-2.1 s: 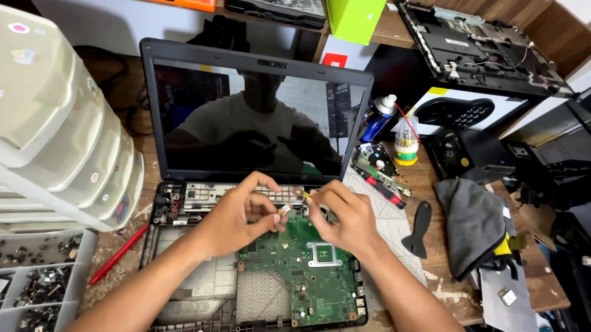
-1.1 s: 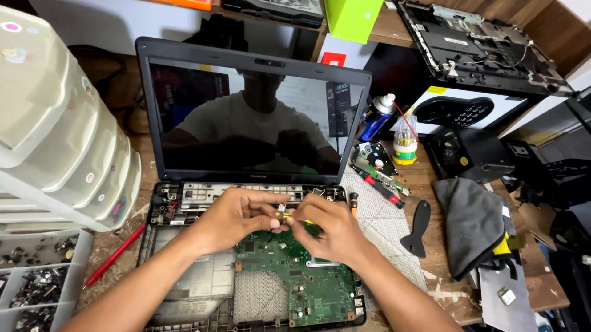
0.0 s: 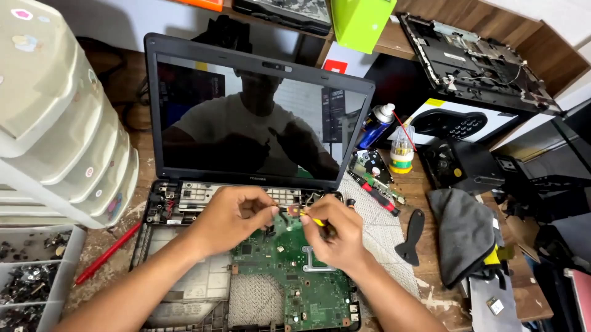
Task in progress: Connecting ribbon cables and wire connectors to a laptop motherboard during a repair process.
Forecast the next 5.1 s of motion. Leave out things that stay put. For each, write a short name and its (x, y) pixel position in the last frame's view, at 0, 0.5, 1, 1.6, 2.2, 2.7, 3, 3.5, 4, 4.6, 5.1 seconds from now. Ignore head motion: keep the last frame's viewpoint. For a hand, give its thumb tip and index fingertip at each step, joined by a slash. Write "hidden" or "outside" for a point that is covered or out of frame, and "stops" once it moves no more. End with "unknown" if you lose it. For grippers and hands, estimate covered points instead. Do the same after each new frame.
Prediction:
yellow toothbrush: (317, 220) (303, 220) (303, 222) (306, 218) (308, 219) (308, 221) (308, 219) (307, 224) (307, 233) (309, 231) (305, 229)
left hand: (273, 213)/(279, 212) (271, 213)/(279, 195) (278, 219)/(278, 190) (279, 218)/(280, 193) (281, 221)/(285, 197) (281, 225)/(286, 204) (281, 224)/(285, 206) (280, 227)/(285, 204) (278, 226)/(278, 203) (278, 226)/(283, 203) (282, 230)/(286, 215)
right hand: (304, 213)/(304, 218) (290, 213)/(294, 222) (288, 210)/(290, 218) (292, 207)/(295, 213) (293, 212)/(298, 218) (293, 213)/(299, 217) (293, 212)/(297, 216) (292, 216)/(295, 220) (290, 228)/(297, 232) (293, 225)/(298, 230) (290, 219)/(291, 226)

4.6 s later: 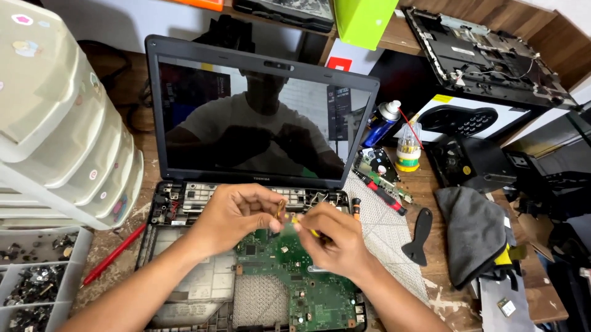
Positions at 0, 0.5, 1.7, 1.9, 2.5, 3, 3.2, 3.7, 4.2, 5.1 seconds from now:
yellow toothbrush: (313, 231) (309, 230) (311, 222) (319, 218) (305, 224) (310, 222) (307, 231) (307, 227) (318, 216) (331, 222)
cable with flat gold connector: (280, 209) (286, 216) (287, 215) (285, 206) (278, 200) (278, 200) (279, 200) (281, 201) (283, 195) (278, 210)
left hand: (282, 227)/(286, 203) (286, 231)/(290, 216) (283, 210)/(291, 213) (277, 200)/(284, 204) (274, 195)/(277, 202) (274, 195)/(276, 203) (273, 196)/(277, 203) (275, 197)/(278, 205) (274, 192)/(279, 194) (281, 221)/(287, 204)
right hand: (297, 226)/(302, 231) (294, 219)/(295, 227) (296, 212)/(299, 218) (306, 206)/(308, 214) (291, 219)/(292, 223) (298, 215)/(298, 225) (293, 226)/(291, 232) (293, 225)/(294, 231) (293, 219)/(291, 215) (298, 220)/(299, 217)

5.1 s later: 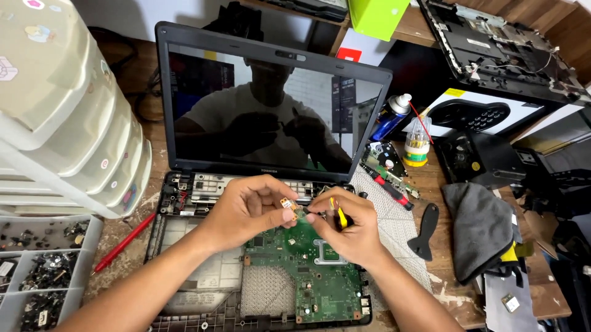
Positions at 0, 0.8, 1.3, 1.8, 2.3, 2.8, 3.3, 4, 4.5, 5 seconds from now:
yellow toothbrush: (341, 217) (320, 216) (344, 197) (337, 203) (326, 213) (319, 211) (320, 216) (316, 206) (319, 201) (320, 224)
cable with flat gold connector: (288, 204) (283, 191) (279, 204) (283, 211) stops
thin wires with small plug: hidden hidden hidden hidden (296, 204) (283, 202) (282, 206) (282, 205) (277, 205) (289, 200)
left hand: (292, 215)/(297, 198) (285, 194)/(292, 182) (280, 196)/(288, 185) (290, 225)/(294, 168) (291, 210)/(296, 212) (280, 204)/(276, 213) (275, 208)/(276, 219) (273, 209)/(274, 217) (277, 209)/(269, 218) (288, 199)/(287, 211)
right hand: (307, 214)/(309, 211) (303, 213)/(303, 199) (310, 205)/(313, 188) (311, 202)/(309, 201) (300, 209)/(302, 204) (315, 211)/(312, 207) (307, 212)/(308, 216) (310, 204)/(315, 215) (315, 193)/(313, 200) (308, 198)/(306, 205)

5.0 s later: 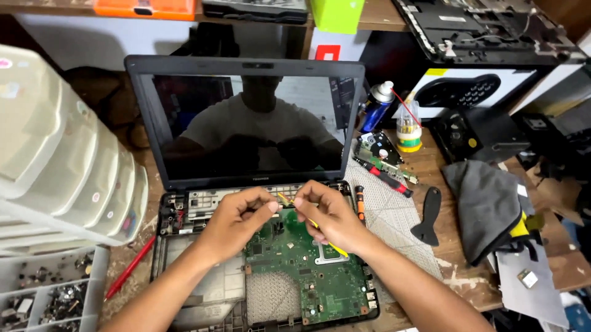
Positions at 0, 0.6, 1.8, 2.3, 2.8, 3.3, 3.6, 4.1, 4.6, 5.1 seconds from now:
yellow toothbrush: (313, 224) (315, 233) (305, 226) (313, 202) (306, 212) (300, 215) (298, 214) (292, 217) (291, 214) (290, 223)
thin wires with small plug: (278, 205) (272, 202) (275, 206) (275, 200) (277, 205) (277, 212) (277, 212) (277, 213) (272, 213) (273, 217)
left hand: (276, 204)/(278, 216) (268, 200)/(272, 211) (269, 199)/(268, 214) (266, 192)/(275, 206) (275, 196)/(279, 209) (276, 206)/(280, 211) (275, 208)/(278, 213) (270, 198)/(282, 200) (267, 199)/(287, 198) (271, 208)/(284, 180)
right hand: (298, 200)/(296, 207) (298, 208)/(293, 214) (299, 203)/(292, 211) (302, 200)/(301, 202) (292, 209)/(291, 210) (297, 211)/(295, 216) (296, 212)/(293, 216) (296, 214)/(294, 220) (295, 212)/(291, 218) (292, 219)/(287, 225)

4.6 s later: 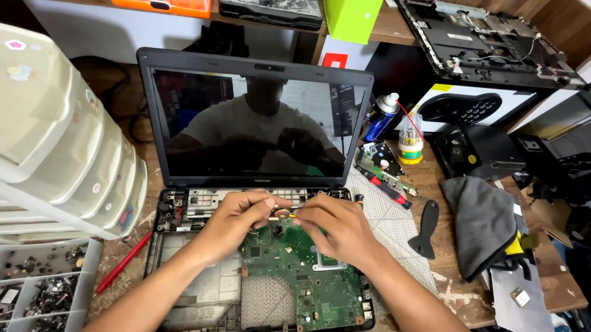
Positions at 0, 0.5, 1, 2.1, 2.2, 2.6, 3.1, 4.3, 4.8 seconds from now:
yellow toothbrush: (295, 217) (294, 226) (332, 211) stops
thin wires with small plug: (276, 215) (277, 219) (274, 219) (236, 217) (236, 217) (238, 219) (234, 219) stops
left hand: (272, 200)/(292, 201) (276, 210)/(290, 182) (274, 211)/(286, 182) (223, 216)/(226, 216) (220, 216)/(225, 217) (224, 218)/(229, 215) (228, 221)/(242, 192) (207, 171)/(214, 175) (231, 208)/(236, 200)
right hand: (299, 215)/(295, 221) (296, 222)/(291, 228) (308, 198)/(306, 202) (261, 210)/(256, 206) (247, 210)/(244, 206) (245, 213)/(238, 212) (237, 217)/(232, 214) (241, 205)/(237, 207) (240, 204)/(235, 207)

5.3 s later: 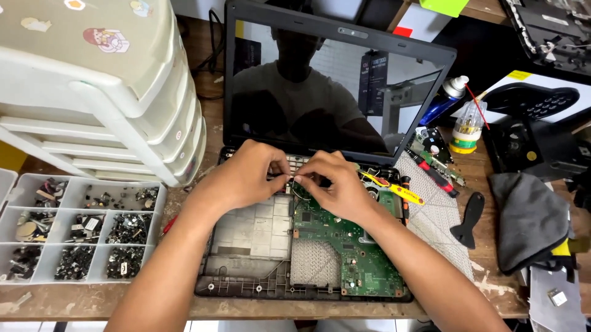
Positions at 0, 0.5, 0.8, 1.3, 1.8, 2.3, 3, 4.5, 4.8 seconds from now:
left hand: (288, 179)/(289, 179) (278, 188)/(277, 191) (279, 187)/(275, 191) (278, 185)/(274, 193) (276, 184)/(272, 195) (272, 185)/(270, 201) (276, 183)/(279, 189) (274, 185)/(268, 199) (276, 185)/(270, 198)

